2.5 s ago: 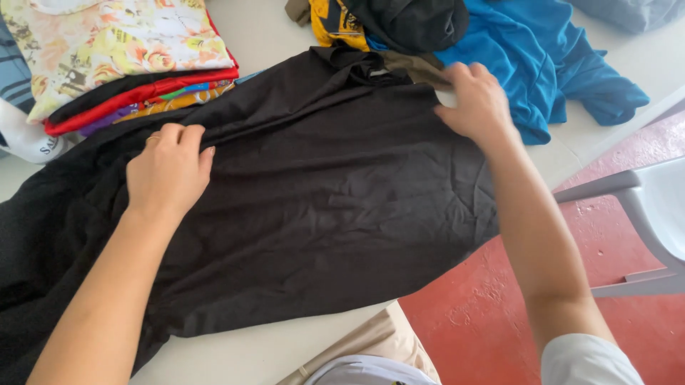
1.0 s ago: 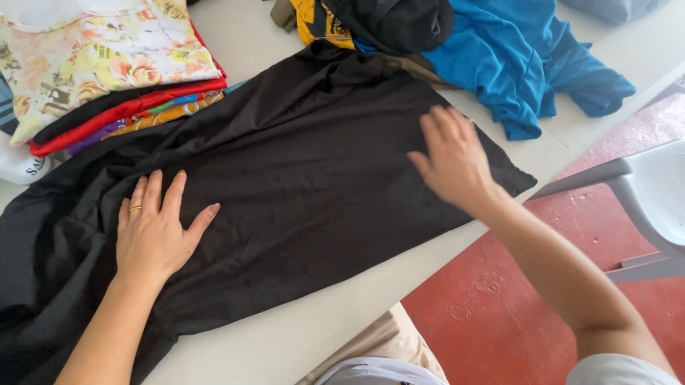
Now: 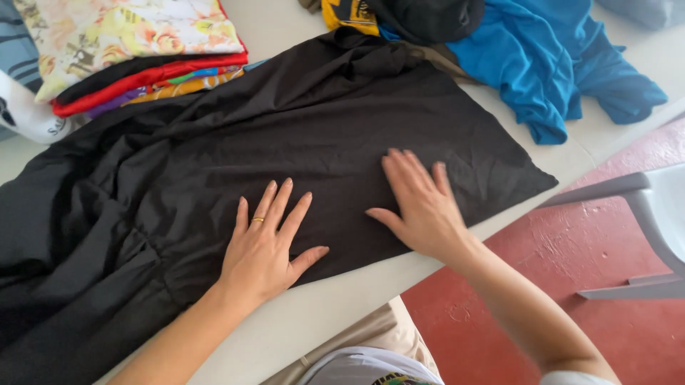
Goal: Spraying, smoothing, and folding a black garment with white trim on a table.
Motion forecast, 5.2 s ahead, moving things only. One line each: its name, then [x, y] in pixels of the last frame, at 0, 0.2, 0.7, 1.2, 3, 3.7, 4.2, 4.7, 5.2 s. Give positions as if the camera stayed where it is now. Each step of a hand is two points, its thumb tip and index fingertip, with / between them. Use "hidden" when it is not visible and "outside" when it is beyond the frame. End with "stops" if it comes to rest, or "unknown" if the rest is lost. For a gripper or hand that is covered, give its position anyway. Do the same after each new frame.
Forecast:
black dress with white trim: [246, 182] [246, 182] [246, 182] [246, 182] [222, 191] [203, 213] [208, 197] [208, 203] [216, 212]
left hand: [325, 254]/[307, 197] [313, 266]/[291, 205] [290, 299]/[265, 235] [274, 293]/[264, 246] [128, 347]/[137, 322] [195, 336]/[188, 322] [124, 307]/[133, 306] [136, 349]/[142, 343] [170, 375]/[175, 362]
right hand: [374, 211]/[391, 160] [436, 191]/[450, 150] [482, 181]/[504, 153] [384, 226]/[370, 197] unknown

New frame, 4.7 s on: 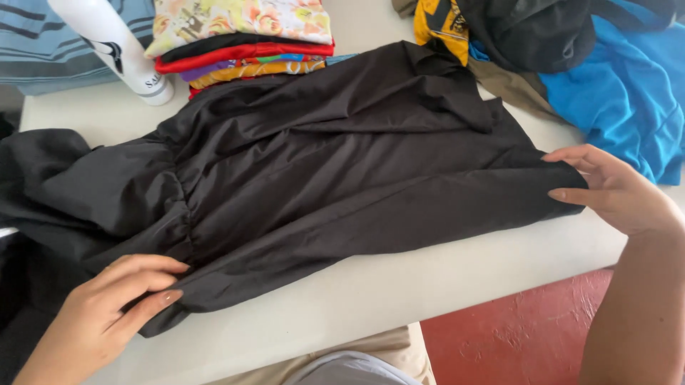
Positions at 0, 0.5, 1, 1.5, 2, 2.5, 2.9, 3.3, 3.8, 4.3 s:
black dress with white trim: [273, 182] [278, 192] [274, 189] [277, 200] [275, 193] [274, 187] [273, 199] stops
left hand: [174, 298]/[179, 294] [195, 330]/[202, 320] [189, 322]/[201, 319] [172, 336]/[197, 342] [169, 282]/[179, 246] [166, 282]/[190, 281] [190, 307]/[197, 280] [189, 302]/[194, 287] [186, 290]/[177, 288] [264, 302]/[257, 260]
right hand: [558, 196]/[548, 163] [590, 206]/[601, 189] [590, 240]/[592, 203] [661, 243]/[652, 234] [545, 177]/[533, 131] [563, 213]/[546, 182] [553, 211]/[554, 185] [514, 158]/[497, 145] [503, 130]/[501, 126] [476, 206]/[491, 171]

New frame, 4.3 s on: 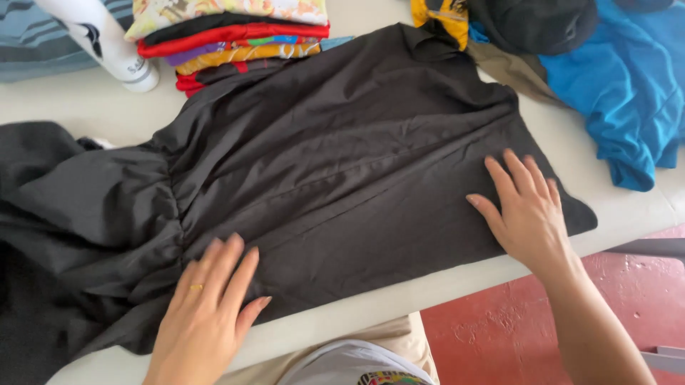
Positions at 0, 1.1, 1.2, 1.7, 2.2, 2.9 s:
black dress with white trim: [268, 192] [271, 204] [271, 203] [270, 201] [278, 209] [279, 206]
left hand: [265, 300]/[256, 257] [221, 327]/[254, 309] [231, 322]/[258, 301] [252, 277]/[257, 245] [181, 118]/[175, 109] [154, 105]/[145, 111]
right hand: [477, 196]/[492, 160] [572, 231]/[592, 225] [567, 221]/[596, 200] [477, 164]/[491, 119] [421, 44]/[425, 24] [448, 38]/[450, 24]

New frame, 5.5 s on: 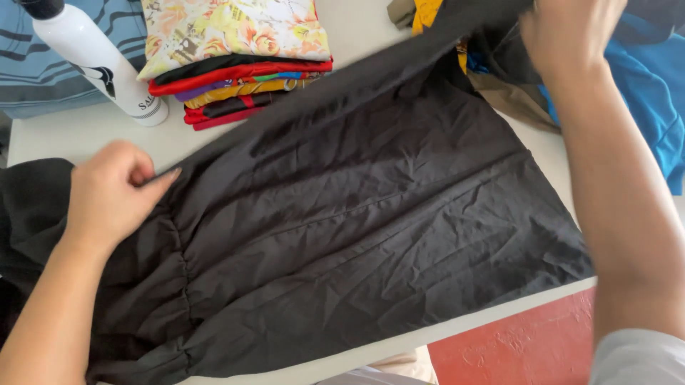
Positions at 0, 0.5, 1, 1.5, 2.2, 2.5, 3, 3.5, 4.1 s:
black dress with white trim: [284, 241] [282, 250] [285, 252] [282, 255] [280, 257] [281, 247] [297, 236] [296, 237] [291, 240]
left hand: [168, 178]/[143, 178] [151, 211]/[162, 216] [151, 226]/[161, 231] [144, 231]/[156, 234] [154, 242]/[171, 236] [129, 183]/[136, 174] [232, 164]/[209, 164] [226, 176]/[190, 166] [246, 194]/[228, 152]

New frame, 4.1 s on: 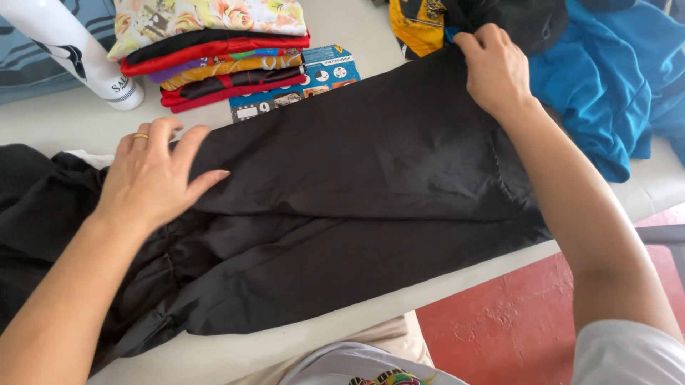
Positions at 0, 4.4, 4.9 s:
black dress with white trim: [273, 219] [246, 227] [251, 229]
right hand: [474, 62]/[459, 37] [136, 329]/[138, 314] [158, 321]/[142, 315]

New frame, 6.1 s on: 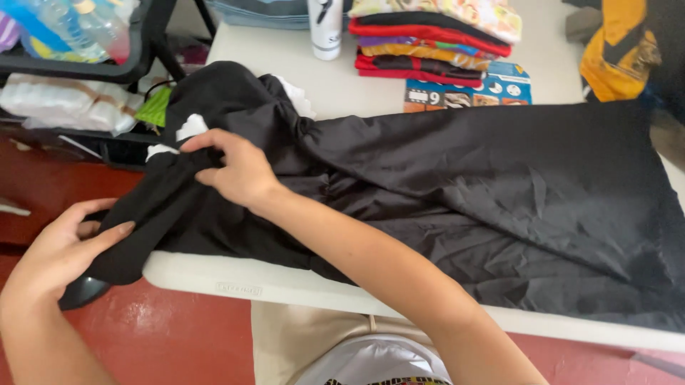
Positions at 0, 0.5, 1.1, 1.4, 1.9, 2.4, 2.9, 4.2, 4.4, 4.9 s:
black dress with white trim: [391, 198] [388, 196] [383, 196] [384, 199] [387, 201] [385, 204] [382, 201] [382, 203] [380, 199] [367, 196]
left hand: [130, 222]/[120, 206] [110, 218]/[120, 198] [91, 204]/[104, 190] [84, 200]/[97, 185] [194, 213]/[196, 179] [185, 87]/[171, 79] [181, 56]/[169, 50] [203, 41]/[195, 22] [196, 28]/[191, 3] [116, 133]/[140, 107]
right hand: [201, 176]/[184, 150] [234, 156]/[225, 102] [283, 256]/[282, 240] [301, 279]/[290, 256] [221, 195]/[218, 176] [280, 106]/[297, 102] [266, 63]/[283, 70] [266, 84]/[281, 35] [264, 52]/[268, 28] [203, 166]/[167, 161]

